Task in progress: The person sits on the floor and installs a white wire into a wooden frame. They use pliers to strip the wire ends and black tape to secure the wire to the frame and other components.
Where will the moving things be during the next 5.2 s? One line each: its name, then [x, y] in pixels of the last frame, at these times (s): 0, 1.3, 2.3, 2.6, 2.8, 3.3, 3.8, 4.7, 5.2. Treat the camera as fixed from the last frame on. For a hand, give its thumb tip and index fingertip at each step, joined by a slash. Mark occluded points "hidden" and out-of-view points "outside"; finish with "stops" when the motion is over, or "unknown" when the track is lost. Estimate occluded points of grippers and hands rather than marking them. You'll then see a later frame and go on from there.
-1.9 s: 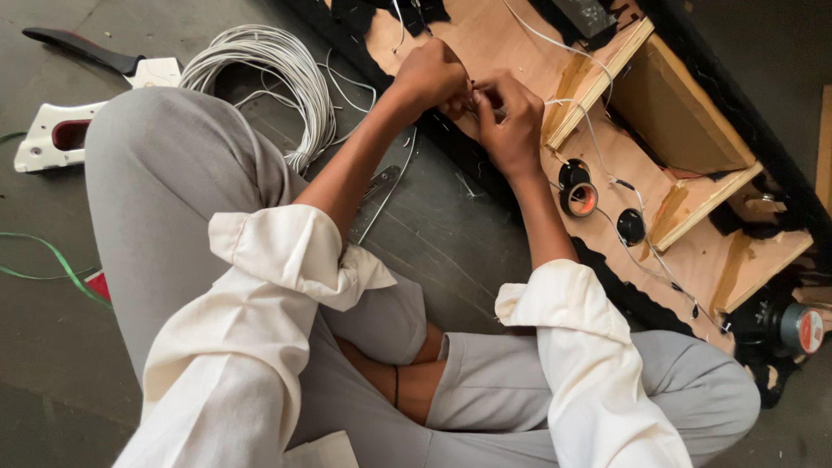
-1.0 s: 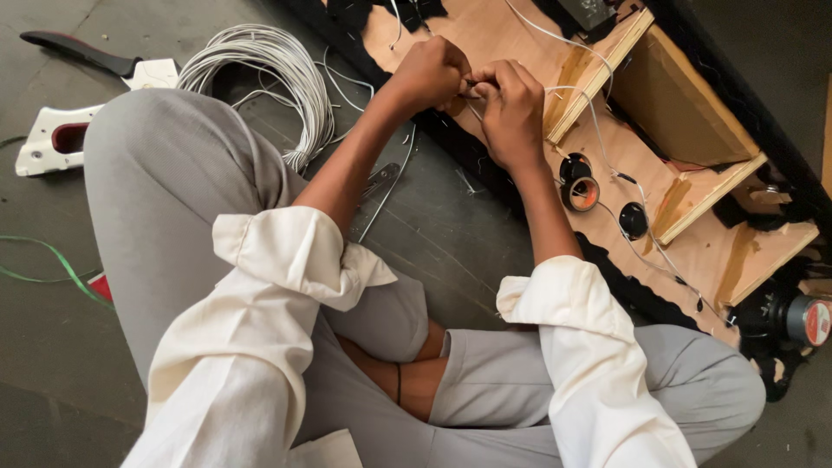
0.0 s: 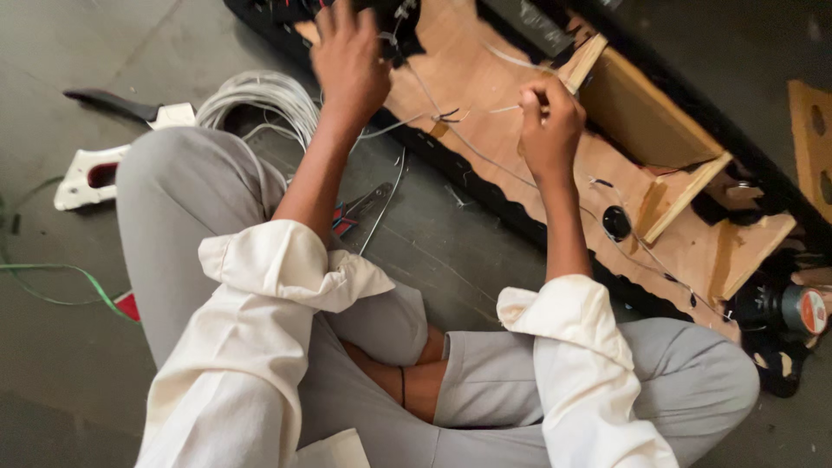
coil of white wire: [257, 120] [256, 119] [235, 49] outside [76, 15] outside stops
red and blue handled pliers: [354, 211] hidden [444, 234] [451, 219] [449, 220] [450, 220] [455, 216] [408, 245] [337, 215]
length of white wire: [410, 121] [410, 121] [410, 121] [410, 121] [410, 121] [389, 128] [396, 146] [397, 148] [401, 173]
left hand: [384, 63]/[369, 26] [331, 80]/[321, 74] [259, 29]/[245, 27] outside outside [337, 137]/[327, 122] [207, 55]/[165, 47] [262, 41]/[266, 52] [305, 106]/[293, 106]
right hand: [528, 93]/[527, 93] [386, 245]/[410, 199] [429, 219]/[434, 196] [429, 213]/[431, 184] [431, 206]/[426, 185] [439, 203]/[437, 193] [436, 202]/[432, 183] [394, 260]/[385, 226] [337, 212]/[307, 173]

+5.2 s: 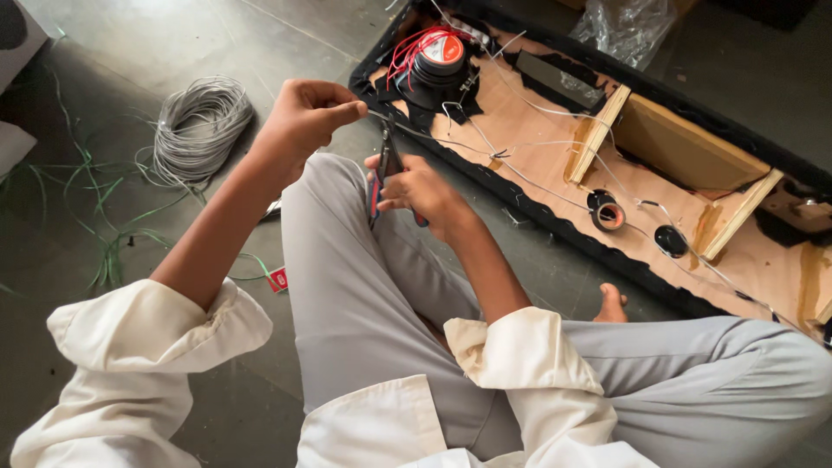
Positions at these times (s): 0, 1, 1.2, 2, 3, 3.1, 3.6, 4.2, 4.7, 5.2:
red and blue handled pliers: [382, 175] [432, 190] [500, 213] [520, 229] [521, 226] [513, 221] [542, 260] [533, 203] stops
length of white wire: [410, 131] [475, 169] [475, 169] [469, 134] [451, 136] [446, 146] [437, 88] [440, 104] [441, 100] [425, 90]
left hand: [363, 109]/[359, 114] [267, 60]/[239, 33] [380, 120]/[373, 98] [445, 104]/[450, 105] [441, 126]/[449, 117] [441, 125]/[447, 115] [404, 69]/[408, 76] [459, 117]/[447, 128] [451, 112]/[455, 114] [459, 110]/[470, 118]
right hand: [387, 186]/[371, 167] [404, 197]/[392, 191] [489, 229]/[477, 219] [519, 243]/[536, 239] [515, 252]/[517, 244] [522, 252]/[516, 250] [566, 272]/[578, 272] [471, 127]/[481, 123] [465, 93]/[461, 100] [406, 92]/[403, 77]

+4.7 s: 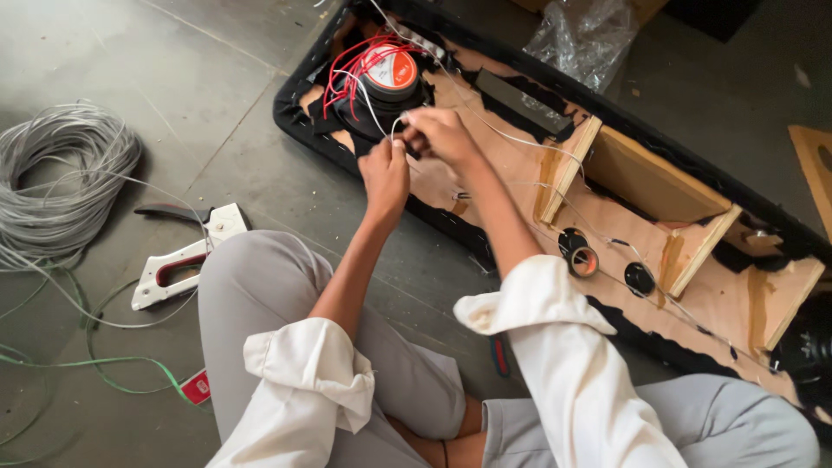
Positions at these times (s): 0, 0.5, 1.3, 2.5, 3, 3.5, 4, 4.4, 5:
length of white wire: [387, 135] [368, 126] [391, 160] [379, 165] [354, 162] [373, 172] [391, 183] stops
left hand: [396, 141]/[400, 141] [405, 138]/[418, 146] [368, 121]/[382, 130] [343, 113]/[340, 125] [425, 128]/[422, 119] [511, 262]/[518, 260] [551, 282]/[558, 273] [563, 287]/[573, 276] [570, 279]/[567, 272]
right hand: [412, 120]/[407, 125] [342, 124]/[336, 105] [409, 187]/[403, 173] [566, 269]/[562, 246] [566, 268]/[564, 261] [568, 274]/[559, 266] [601, 259]/[592, 241] [589, 261]/[588, 249] [597, 276]/[580, 258]

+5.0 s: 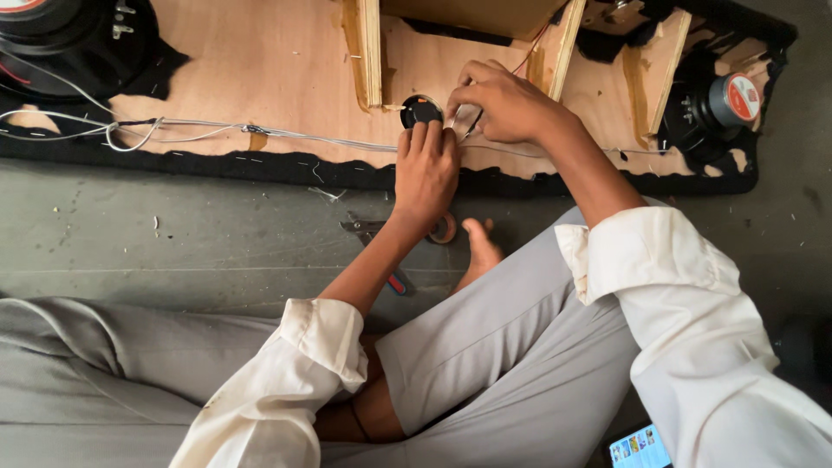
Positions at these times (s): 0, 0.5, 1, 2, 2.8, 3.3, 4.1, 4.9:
red and blue handled pliers: [381, 254] [381, 254] [381, 254] [348, 285] [330, 258] [315, 258] stops
roll of black tape: [442, 227] [442, 227] [446, 230] hidden [437, 273] stops
white staple gun with black lever: outside outside outside outside outside [12, 258] outside outside
left hand: [453, 150]/[447, 142] [449, 156]/[451, 142] [430, 139]/[426, 114] [336, 236]/[332, 215] [73, 174]/[3, 162] outside [104, 210]/[61, 199] [318, 204]/[306, 205]
right hand: [482, 130]/[457, 117] [475, 111]/[461, 110] [438, 207]/[443, 193] [397, 252]/[401, 196] [349, 253]/[355, 221] [333, 259]/[337, 207] [329, 248]/[329, 200] [387, 202]/[380, 202]

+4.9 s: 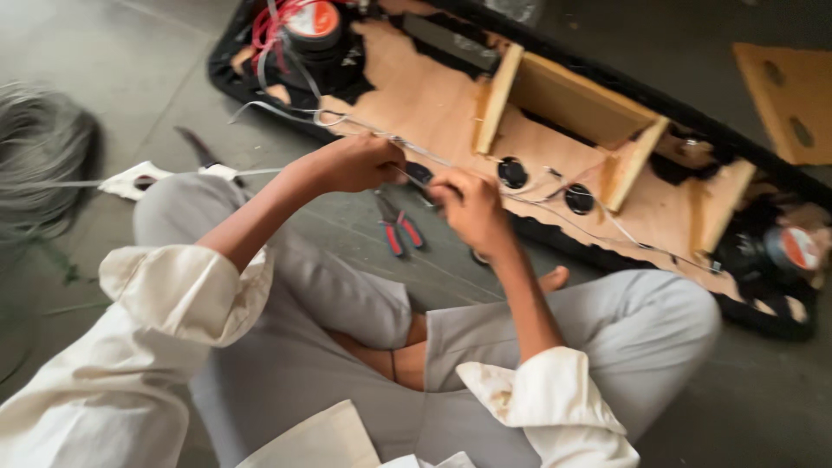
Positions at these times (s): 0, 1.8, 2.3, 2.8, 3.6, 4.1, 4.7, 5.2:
coil of white wire: [36, 159] [203, 216] [206, 213] [197, 208] [188, 214] [189, 213] [210, 218] [150, 229]
left hand: [397, 177]/[388, 178] [254, 287]/[187, 229] [233, 275]/[222, 253] [211, 253]/[213, 240] [206, 254]/[212, 240] [214, 251]/[216, 235] [255, 250]/[232, 235] [141, 179]/[89, 174]

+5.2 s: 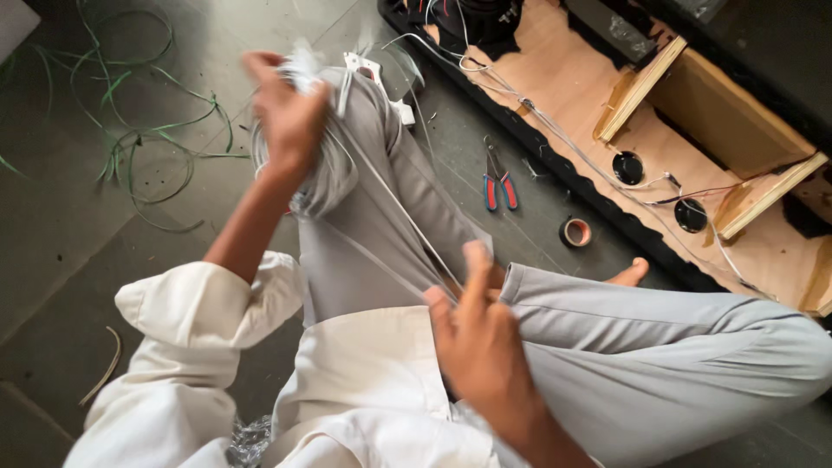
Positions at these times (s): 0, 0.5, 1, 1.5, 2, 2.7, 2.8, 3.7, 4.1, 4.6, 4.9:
coil of white wire: [309, 137] [256, 116] [269, 111] [148, 205] stops
left hand: [323, 91]/[287, 72] [248, 68]/[206, 52] [272, 62]/[233, 44] [426, 91]/[412, 57] [461, 125]/[464, 89] [489, 8]/[478, 10] [489, 14]/[480, 14] [521, 102]/[515, 104] [525, 92]/[522, 88] [621, 112]/[617, 116] [552, 34]/[547, 29]
right hand: [432, 294]/[467, 255] [462, 248]/[464, 234] [440, 172]/[422, 159] [792, 321]/[783, 310] outside outside outside [701, 261]/[694, 260] [723, 214]/[717, 216] [727, 180]/[725, 178] [696, 213]/[695, 214]

